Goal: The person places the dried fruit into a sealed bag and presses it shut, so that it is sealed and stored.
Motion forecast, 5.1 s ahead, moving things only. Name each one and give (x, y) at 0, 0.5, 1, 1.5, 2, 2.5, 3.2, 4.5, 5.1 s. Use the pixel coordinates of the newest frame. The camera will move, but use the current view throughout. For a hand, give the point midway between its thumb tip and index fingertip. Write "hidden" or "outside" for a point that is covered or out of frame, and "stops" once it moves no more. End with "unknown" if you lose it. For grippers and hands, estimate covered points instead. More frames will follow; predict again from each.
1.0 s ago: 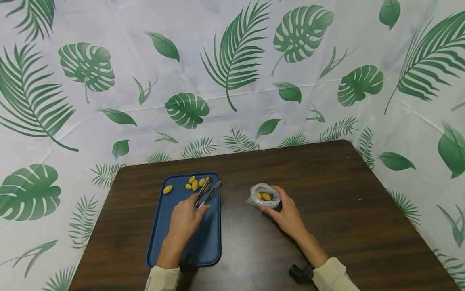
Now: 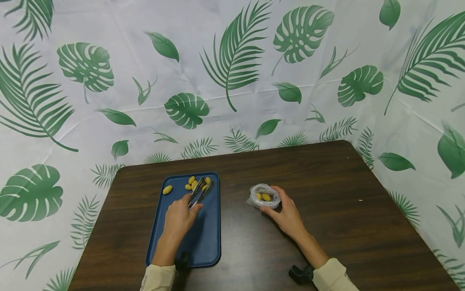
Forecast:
metal tongs: (199, 194) (197, 193) (199, 193) (199, 193) (198, 194) (196, 192) (200, 192) (218, 195) (224, 196)
yellow oval dried fruit: (206, 188) (206, 188) (206, 188) (205, 186) (204, 186) (204, 183) (208, 182) (227, 185) (233, 186)
left hand: (200, 200) (198, 199) (199, 199) (199, 201) (198, 202) (197, 200) (203, 200) (219, 205) (225, 203)

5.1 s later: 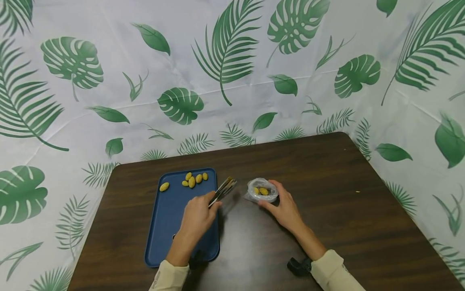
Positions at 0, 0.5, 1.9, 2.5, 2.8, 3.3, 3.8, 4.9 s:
metal tongs: (221, 192) (226, 193) (239, 194) (243, 194) (243, 194) (244, 193) (239, 191) (208, 188)
yellow oval dried fruit: (230, 182) (236, 183) (250, 185) (255, 186) (255, 186) (256, 185) (256, 192) hidden
left hand: (222, 200) (227, 200) (240, 203) (243, 202) (244, 202) (244, 200) (238, 199) (208, 197)

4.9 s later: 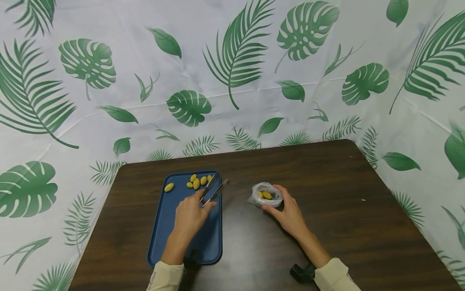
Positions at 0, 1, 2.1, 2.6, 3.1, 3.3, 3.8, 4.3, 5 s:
metal tongs: (213, 190) (199, 188) (190, 190) (190, 192) (190, 190) (191, 190) (191, 190) (191, 189) (196, 186)
yellow oval dried fruit: (196, 184) (196, 184) (196, 184) (196, 184) (196, 184) (196, 182) (196, 182) (197, 178) (205, 173)
left hand: (213, 199) (200, 198) (191, 198) (191, 199) (191, 200) (192, 202) (191, 199) (192, 196) (197, 192)

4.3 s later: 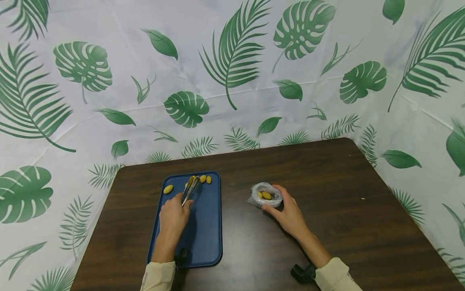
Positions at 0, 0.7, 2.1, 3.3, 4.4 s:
metal tongs: (190, 190) (194, 187) (205, 190) (218, 193) (231, 198)
yellow oval dried fruit: (195, 179) (203, 174) (215, 179) (231, 181) (244, 188)
left hand: (191, 197) (196, 193) (205, 197) (221, 201) (230, 205)

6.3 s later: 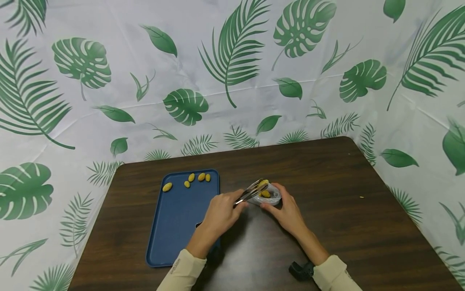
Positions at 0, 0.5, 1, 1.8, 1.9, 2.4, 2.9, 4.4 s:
metal tongs: (249, 192) (252, 190) (240, 191) (222, 188) (220, 187) (208, 186) (203, 187) (194, 183)
yellow oval dried fruit: (263, 184) (269, 194) stops
left hand: (249, 197) (250, 196) (240, 197) (221, 196) (220, 197) (209, 195) (204, 195) (194, 192)

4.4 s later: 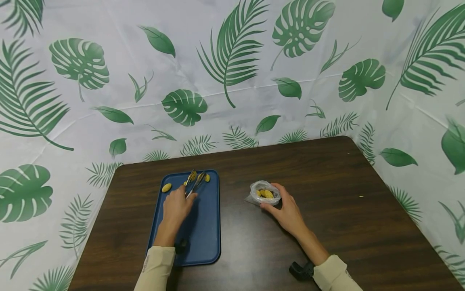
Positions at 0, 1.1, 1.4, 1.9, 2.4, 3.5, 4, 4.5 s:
metal tongs: (193, 184) (194, 184) (194, 184) (191, 184) (190, 184) (198, 186) (207, 188) (212, 189)
yellow oval dried fruit: (200, 177) (199, 177) (199, 177) (196, 175) (196, 174) (207, 175) (217, 177) (223, 178)
left hand: (194, 193) (195, 194) (194, 193) (192, 192) (193, 194) (201, 196) (209, 197) (215, 199)

